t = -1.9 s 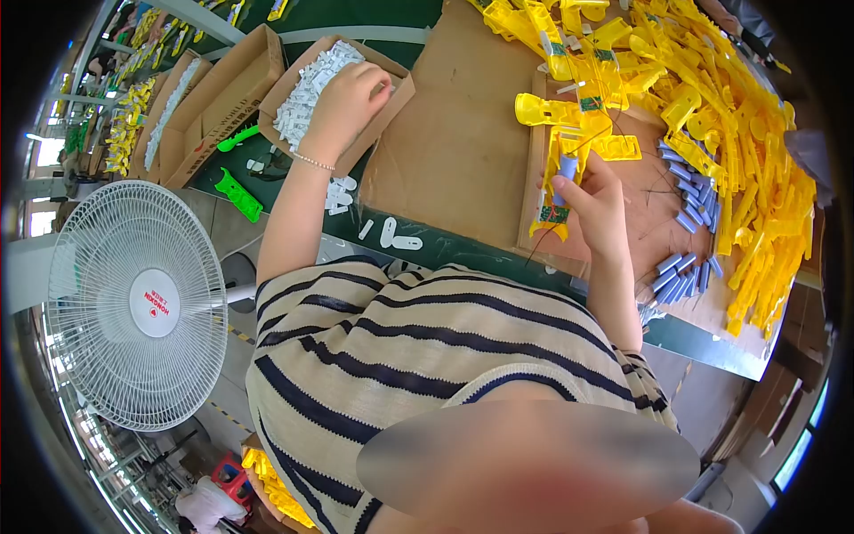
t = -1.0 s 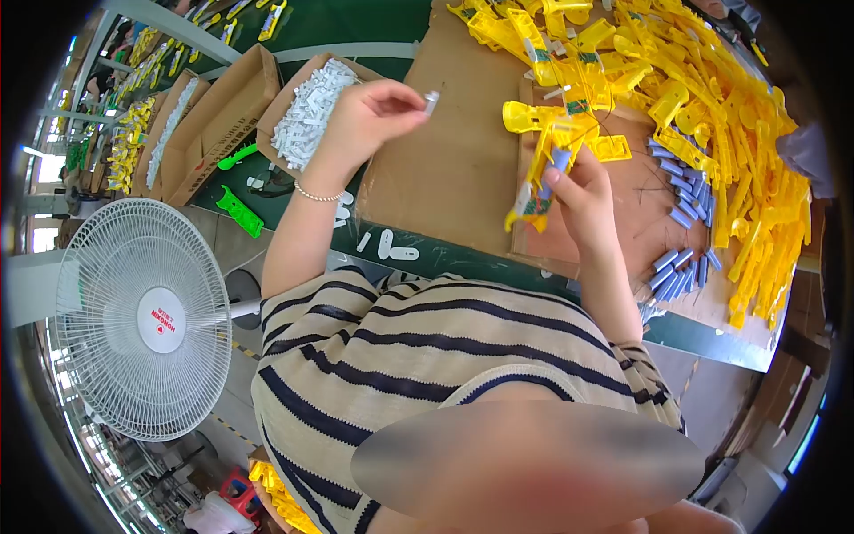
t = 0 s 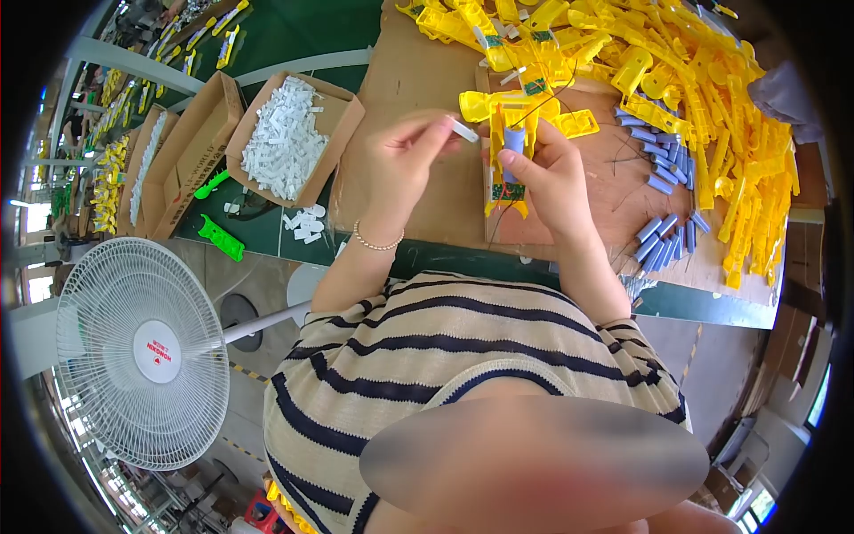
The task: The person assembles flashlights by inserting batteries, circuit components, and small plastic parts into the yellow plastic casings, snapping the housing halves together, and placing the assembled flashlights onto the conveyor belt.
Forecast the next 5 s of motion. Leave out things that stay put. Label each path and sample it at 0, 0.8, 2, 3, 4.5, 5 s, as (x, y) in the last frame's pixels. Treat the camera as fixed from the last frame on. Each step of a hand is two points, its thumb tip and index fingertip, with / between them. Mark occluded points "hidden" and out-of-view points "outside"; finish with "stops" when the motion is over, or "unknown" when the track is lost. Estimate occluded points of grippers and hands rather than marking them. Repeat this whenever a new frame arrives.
yellow flashlight casing with battery: (510, 158) (514, 149) (498, 159) (493, 190) (285, 21) (285, 21)
yellow flashlight casing with circuit board: (483, 33) (483, 33) (483, 33) (483, 33) (486, 25) outside
small white plastic piece: (464, 131) (461, 111) (486, 127) (472, 145) hidden hidden
left hand: (449, 127)/(454, 116) (452, 127)/(450, 128) (474, 137)/(467, 136) (470, 153)/(470, 146) (480, 67)/(499, 51) outside
right hand: (497, 156)/(497, 126) (497, 150)/(505, 119) (483, 164)/(491, 142) (483, 182)/(468, 173) (488, 153)/(470, 154) (488, 153)/(471, 152)

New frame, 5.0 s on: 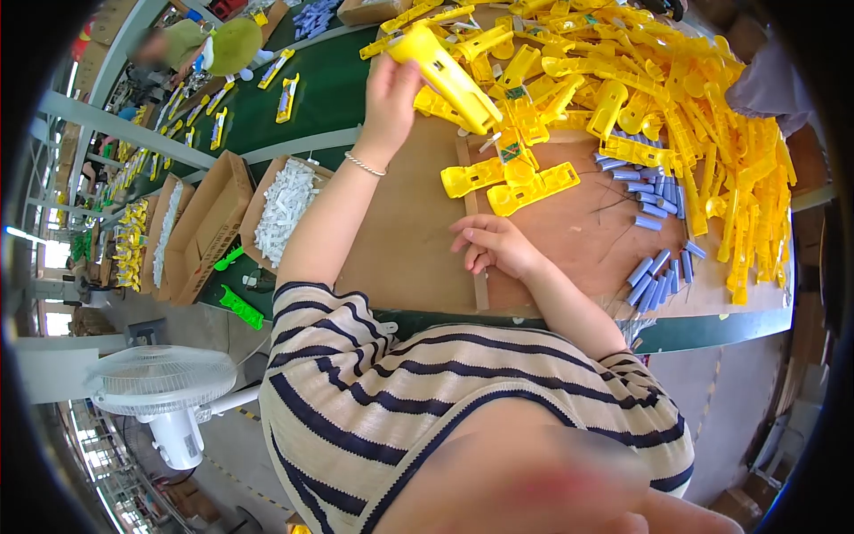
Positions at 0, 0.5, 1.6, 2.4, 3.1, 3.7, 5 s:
yellow flashlight casing with circuit board: (447, 77) (444, 194) (437, 250) (445, 249) (422, 236) (442, 243) (473, 246)
left hand: (413, 62)/(422, 50) (452, 211)/(451, 195) (432, 233)/(453, 192) (440, 209)/(468, 212) (399, 200)/(429, 186) (434, 211)/(461, 209) (487, 260)/(491, 224)
right hand: (468, 229)/(454, 228) (499, 208)/(478, 202) (520, 223)/(495, 199) (515, 251)/(502, 214) (529, 222)/(531, 181) (526, 250)/(529, 215) (496, 230)/(495, 199)

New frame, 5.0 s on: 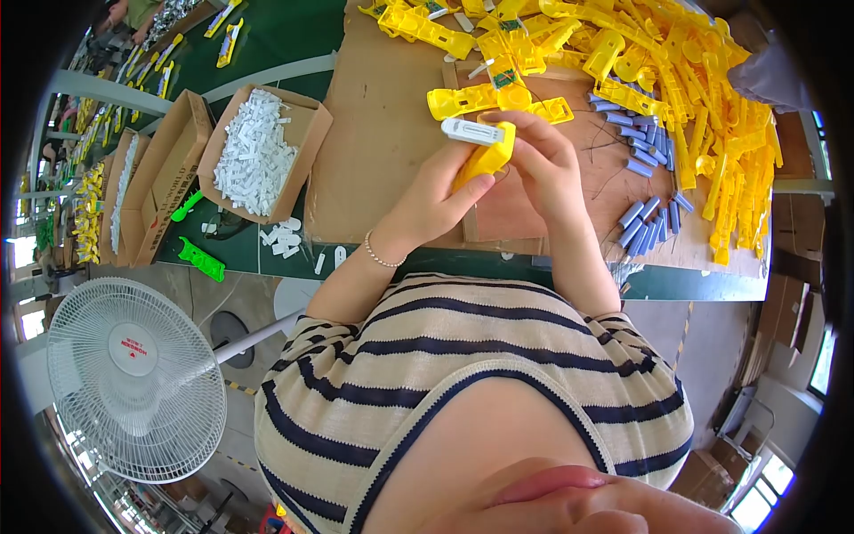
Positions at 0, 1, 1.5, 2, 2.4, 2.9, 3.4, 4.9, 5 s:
yellow flashlight casing with circuit board: (486, 155) (479, 220) (475, 233) (473, 155) (459, 162) (459, 147) (447, 141) (460, 146) (460, 146)
blue cylindrical battery: hidden hidden hidden hidden hidden (568, 140) (489, 184) (478, 143) (479, 141)
left hand: (491, 179)/(492, 142) (501, 200)/(500, 128) (488, 217)/(508, 154) (470, 174)/(477, 136) (437, 149)/(468, 132) (452, 151)/(459, 115) (449, 152)/(445, 113) (479, 172)/(462, 118) (482, 171)/(461, 115)
right hand: (502, 146)/(499, 114) (511, 181)/(473, 151) (497, 188)/(463, 168) (571, 110)/(574, 95) (603, 111)/(601, 103) (549, 144)/(545, 129) (463, 179)/(470, 171) (472, 144)/(484, 123) (470, 143)/(482, 123)

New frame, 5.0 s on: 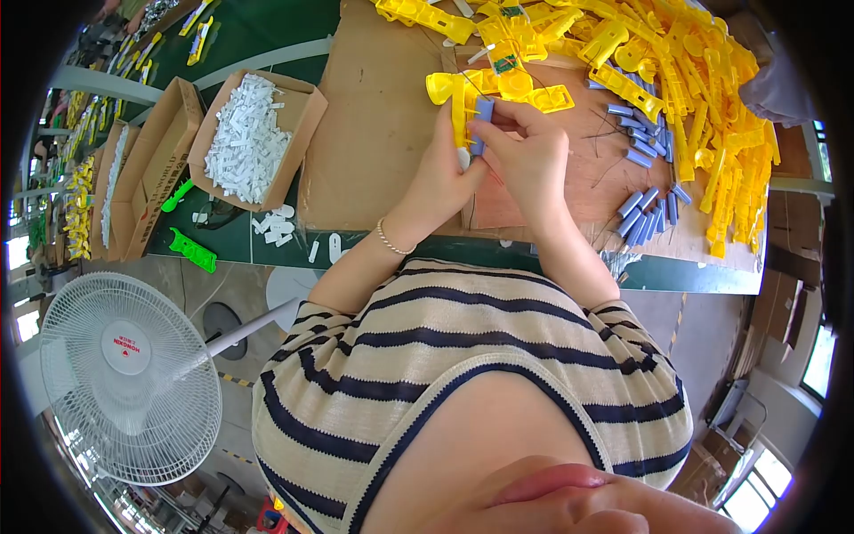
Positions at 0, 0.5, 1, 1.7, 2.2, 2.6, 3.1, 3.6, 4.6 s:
yellow flashlight casing with circuit board: (462, 131) (468, 130) (473, 154) (505, 150) (463, 166) (468, 144) (464, 157) (466, 168) (462, 192)
blue cylindrical battery: (482, 125) (486, 125) (481, 127) (513, 135) (464, 176) (460, 147) (458, 152) (458, 159) (449, 183)
small white plastic piece: hidden hidden hidden hidden (355, 85) (441, 126) (444, 130) (447, 134) (420, 144)
left hand: (484, 156)/(463, 99) (491, 158)/(475, 96) (474, 153)/(479, 120) (274, 106)/(270, 105) (339, 95)/(338, 83) (424, 141)/(429, 123) (432, 147)/(432, 103) (434, 147)/(444, 105) (411, 151)/(418, 144)
right hand: (473, 127)/(485, 107) (486, 124)/(506, 86) (472, 126)/(469, 118) (509, 127)/(496, 111) (457, 192)/(452, 145) (457, 167)/(466, 120) (452, 174)/(458, 128) (453, 178)/(462, 134) (472, 169)/(447, 158)

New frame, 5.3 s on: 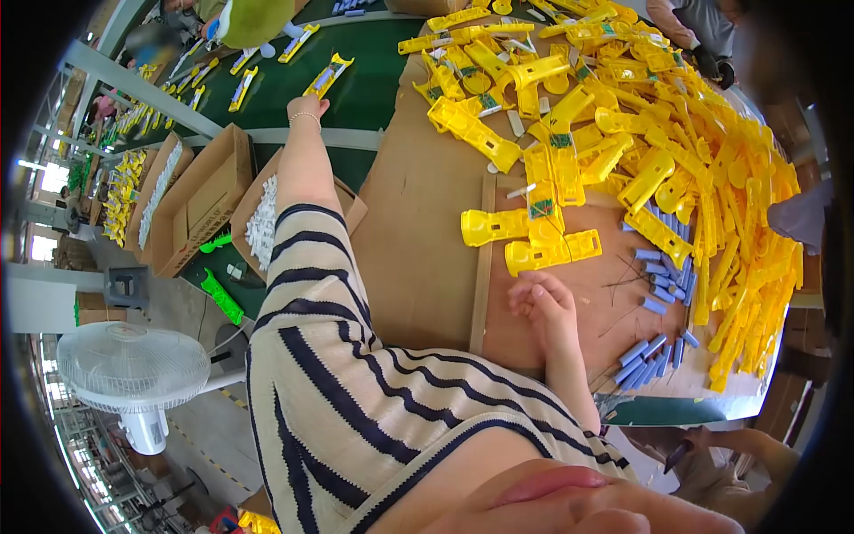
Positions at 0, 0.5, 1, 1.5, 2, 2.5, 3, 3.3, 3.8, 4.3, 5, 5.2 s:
yellow flashlight casing with circuit board: (480, 104) (480, 104) (491, 121) (449, 147) (350, 222) (400, 310) (527, 276) (472, 303) (407, 250) (481, 302) (521, 341) (517, 326)
empty yellow casing half: (474, 133) (474, 133) (474, 133) (434, 188) (371, 242) (382, 262) stops
left hand: (315, 96)/(314, 95) (331, 67)/(314, 49) (469, 137)/(470, 121) (426, 171)/(428, 149) (341, 194)/(350, 180) (417, 202)/(429, 153) (516, 280)/(536, 254) (473, 261)/(505, 221) (419, 229)/(435, 196) (463, 296)/(482, 270) (501, 333)/(520, 289) (506, 326)/(512, 280)
right hand: (535, 289)/(522, 275) (528, 289)/(516, 277) (524, 289)/(512, 278) (513, 293)/(505, 280) (491, 298)/(500, 269) (441, 292)/(453, 233) (477, 285)/(485, 267) (484, 302)/(503, 247) (513, 343)/(500, 310) (527, 302)/(508, 322) (527, 331)/(531, 289) (512, 309)/(529, 264)

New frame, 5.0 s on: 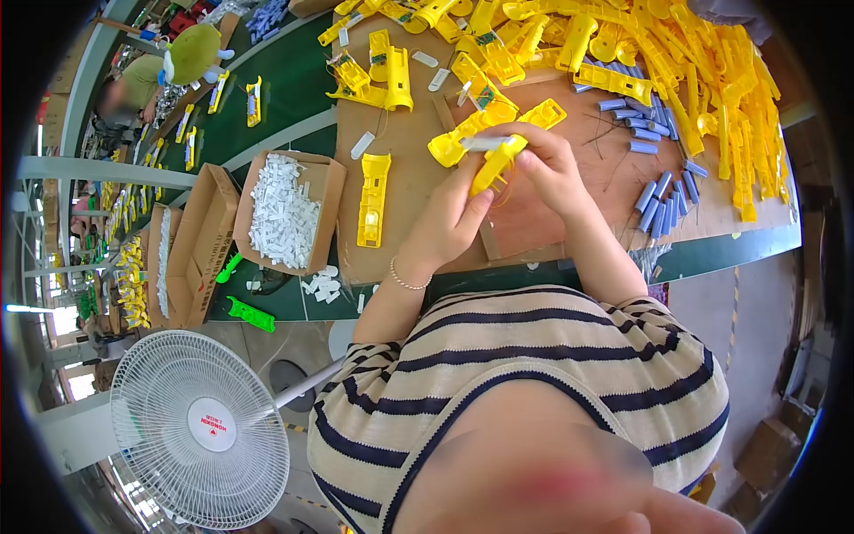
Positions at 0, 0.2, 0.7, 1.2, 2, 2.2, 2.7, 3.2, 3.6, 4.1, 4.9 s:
yellow flashlight casing with circuit board: (495, 164) (486, 156) (499, 149) (490, 231) (466, 153) (451, 161) (457, 173) (456, 177) (475, 155) (467, 152) (506, 195)
blue cylindrical battery: hidden hidden hidden hidden hidden hidden hidden hidden (494, 166) (479, 150) (508, 175)
left hand: (490, 192)/(487, 147) (491, 182)/(475, 139) (496, 182)/(486, 145) (495, 239)/(475, 121) (472, 175)/(463, 141) (452, 167)/(448, 141) (470, 183)/(463, 149) (471, 194)/(459, 147) (490, 193)/(465, 135) (492, 184)/(461, 130) (294, 180)/(295, 175)
right hand: (507, 169)/(493, 135) (489, 165)/(486, 124) (502, 156)/(498, 107) (496, 210)/(461, 172) (484, 165)/(486, 160) (472, 191)/(476, 189) (588, 126)/(575, 107) (597, 101)/(596, 85) (496, 169)/(497, 154) (481, 166)/(489, 159) (509, 152)/(493, 161)

